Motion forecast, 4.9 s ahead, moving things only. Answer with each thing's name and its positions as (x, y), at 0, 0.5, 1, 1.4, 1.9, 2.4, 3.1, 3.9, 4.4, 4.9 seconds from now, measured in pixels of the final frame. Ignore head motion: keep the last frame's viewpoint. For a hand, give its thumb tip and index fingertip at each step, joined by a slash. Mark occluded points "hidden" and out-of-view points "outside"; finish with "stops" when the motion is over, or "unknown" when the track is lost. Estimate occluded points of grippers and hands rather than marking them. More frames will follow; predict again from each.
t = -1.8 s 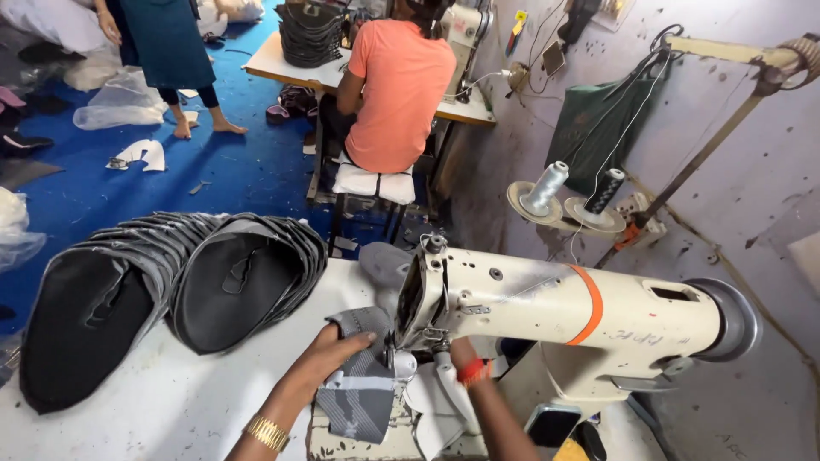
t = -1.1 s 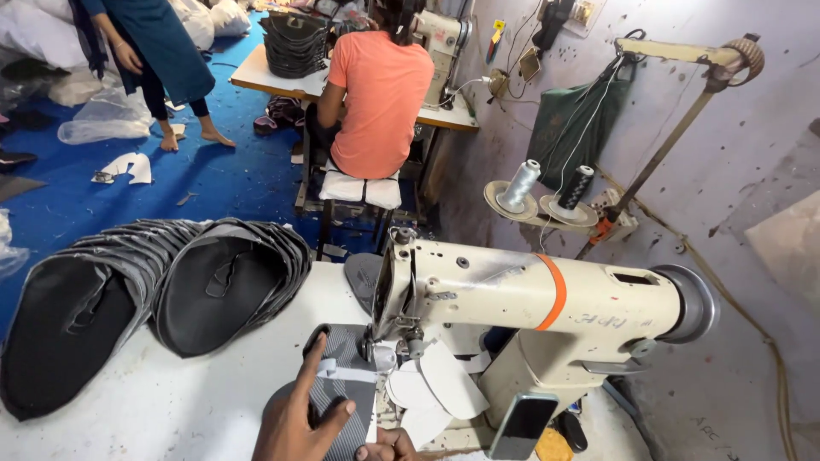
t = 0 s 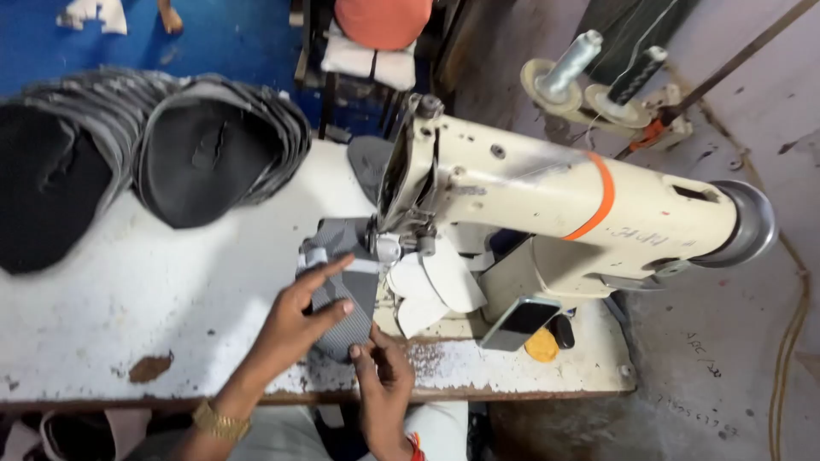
grey knit shoe upper: (341, 284) (324, 270) (334, 243) (342, 255) stops
grey knit shoe upper: (45, 186) (45, 186) (45, 186) (45, 186) (35, 185) (48, 199) (49, 210) (176, 307) (214, 333) (243, 330)
white heel stiffener piece: hidden hidden hidden hidden (440, 327) (407, 346) (389, 366) (281, 387) (291, 391) (302, 395)
left hand: (352, 308)/(349, 261) (342, 268)/(331, 222) (366, 213)/(362, 159) (333, 205)/(314, 162) (15, 220)/outside (65, 239)/outside (75, 247)/(2, 256) (158, 356)/(143, 339) unknown
right hand: (357, 353)/(367, 331) (356, 312)/(363, 287) (386, 285)/(384, 273) (432, 282)/(446, 260) (451, 336)/(457, 329) (421, 352)/(424, 345) (402, 371)/(405, 358) (297, 376)/(301, 373) (295, 391)/(293, 391) (325, 397)/(319, 391)

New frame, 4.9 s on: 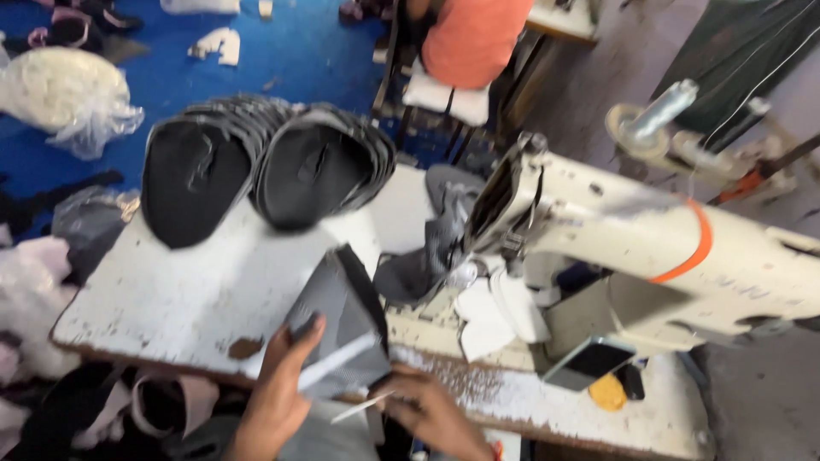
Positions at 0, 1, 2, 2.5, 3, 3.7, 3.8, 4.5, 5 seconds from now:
grey knit shoe upper: (423, 262) (423, 262) (423, 262) hidden hidden (471, 161) (474, 179) hidden hidden
grey knit shoe upper: (336, 330) (391, 327) (445, 316) (438, 296) (423, 283) (411, 287) (416, 289) (424, 304) (417, 282)
left hand: (313, 329)/(322, 321) (357, 329)/(359, 319) (432, 300)/(426, 284) (436, 268)/(437, 258) (441, 261)/(427, 269) (431, 274)/(411, 287) (426, 276)/(407, 278) (420, 329)/(403, 263) (419, 278)/(399, 235)
right hand: (382, 412)/(377, 406) (390, 372)/(394, 313) (452, 357)/(453, 317) (431, 330)/(432, 308) (466, 309)/(456, 309) (490, 272)/(482, 266) (497, 278)/(491, 273) (422, 367)/(427, 359) (427, 319)/(436, 306)

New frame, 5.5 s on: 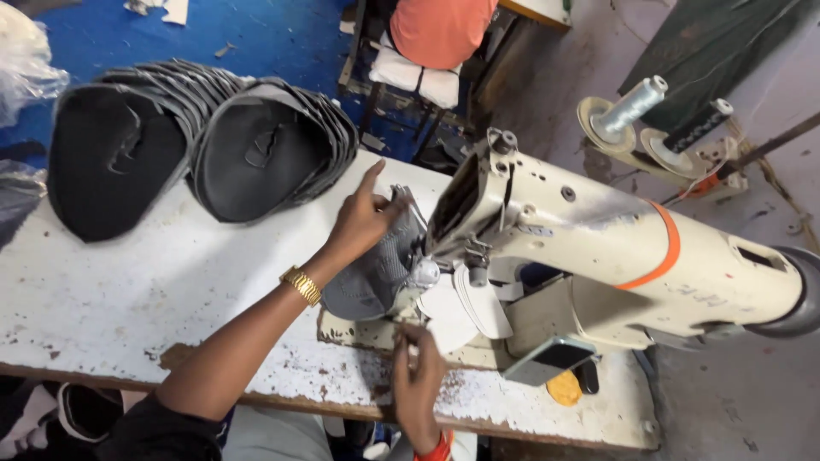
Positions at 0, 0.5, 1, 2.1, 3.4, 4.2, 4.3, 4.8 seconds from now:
stack of black and grey shoe uppers: (273, 149) (263, 160) (222, 256) (237, 247) stops
grey knit shoe upper: hidden (248, 168) (204, 270) (221, 260) (347, 311) (318, 335) (309, 332) (310, 340)
left hand: (398, 202)/(377, 159) (320, 181)/(306, 157) (287, 259)/(262, 223) (155, 277)/(127, 268) (315, 408)/(322, 376) (291, 356)/(295, 337) (295, 359)/(292, 334) (297, 362)/(299, 345)
right hand: (409, 339)/(411, 325) (393, 367)/(393, 350) (402, 371)/(401, 352) (399, 396)/(392, 379) (369, 321)/(353, 309) (385, 390)/(366, 360) (437, 351)/(423, 323) (484, 297)/(494, 290)

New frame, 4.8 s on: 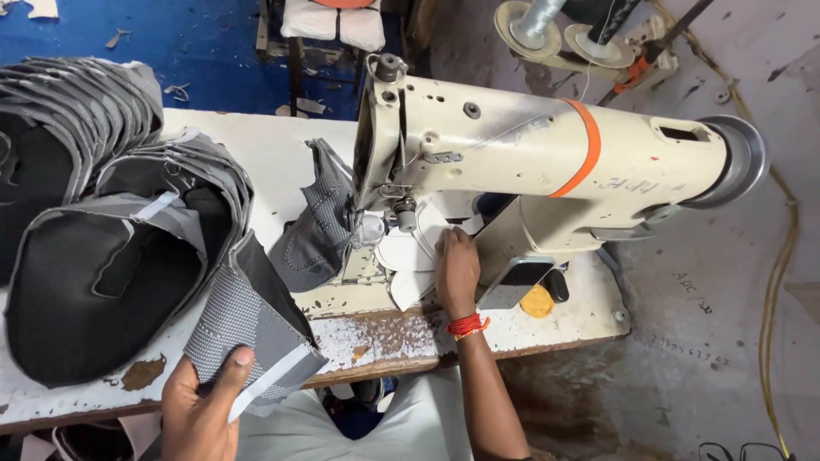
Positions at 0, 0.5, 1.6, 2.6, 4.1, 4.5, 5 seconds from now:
grey knit shoe upper: (318, 228) (318, 228) (318, 228) (318, 228) (318, 228) (305, 215) (294, 204)
grey knit shoe upper: (254, 330) (259, 327) (254, 333) (266, 343) (351, 270) (324, 249) (334, 238)
left hand: (243, 355)/(245, 338) (248, 347)/(248, 324) (241, 345)/(247, 325) (251, 339)/(266, 319) (351, 242)/(354, 237) (344, 221)/(351, 213) (352, 214)/(350, 209)
right hand: (438, 246)/(448, 237) (430, 246)/(446, 240) (442, 262)/(445, 248) (301, 376)/(298, 308) (366, 299)/(370, 254) (341, 284)/(361, 251) (388, 227)/(392, 214)

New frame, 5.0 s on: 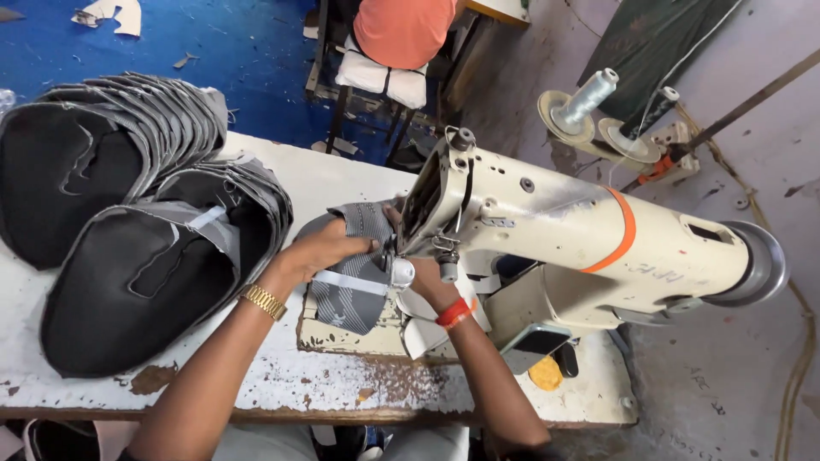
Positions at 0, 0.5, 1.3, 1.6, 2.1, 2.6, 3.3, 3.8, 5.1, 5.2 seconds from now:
grey knit shoe upper: (318, 230) (368, 165) hidden hidden hidden hidden hidden hidden hidden hidden
grey knit shoe upper: (354, 266) (347, 266) (341, 290) (340, 271) (347, 254) (359, 245) stops
grey knit shoe upper: (137, 288) (137, 288) (137, 288) (137, 288) (137, 288) (137, 288) (133, 290) (258, 310) (247, 337) (243, 341)
white heel stiffener piece: hidden hidden hidden hidden hidden (444, 268) (432, 286) (308, 368) (339, 386) (377, 351)
left hand: (375, 247)/(373, 242) (348, 243)/(350, 233) (353, 313)/(352, 264) (353, 290)/(342, 241) (368, 229)/(352, 181) (347, 218)/(316, 168) (95, 330)/(34, 332) (208, 373)/(207, 327) (226, 340)/(241, 322) (231, 347)/(242, 324)
right hand: (401, 264)/(406, 252) (415, 275)/(421, 267) (351, 356)/(359, 338) (357, 334)/(362, 320) (386, 294)/(392, 281) (438, 291)/(458, 276) (435, 307)/(448, 283) (311, 373)/(305, 335) (358, 393)/(337, 382) (384, 357)/(375, 334)

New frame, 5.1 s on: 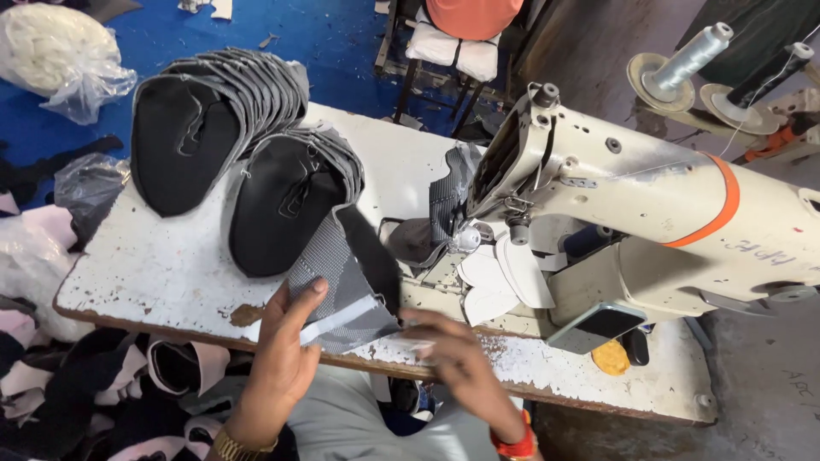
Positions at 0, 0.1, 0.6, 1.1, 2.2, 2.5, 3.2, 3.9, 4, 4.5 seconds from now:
grey knit shoe upper: (340, 284) (336, 287) (367, 288) (377, 289) (416, 254) (418, 245) (407, 247) (424, 258) (420, 258) (418, 243)
white heel stiffener piece: (413, 343) (450, 316) (387, 263) hidden hidden hidden hidden hidden hidden hidden
left hand: (318, 286)/(329, 273) (323, 293)/(330, 275) (347, 298)/(353, 275) (360, 285)/(372, 269) (441, 225)/(444, 208) (441, 214)/(445, 203) (427, 215)/(433, 208) (437, 282)/(430, 228) (434, 278)/(432, 232) (436, 234)/(424, 193)
right hand: (429, 352)/(410, 339) (456, 322)/(448, 299) (405, 294)/(396, 258) (396, 323)/(402, 264) (434, 278)/(455, 247) (460, 268)/(465, 256) (494, 210)/(506, 192) (442, 314)/(446, 295) (435, 315)/(442, 293) (438, 278)/(449, 253)

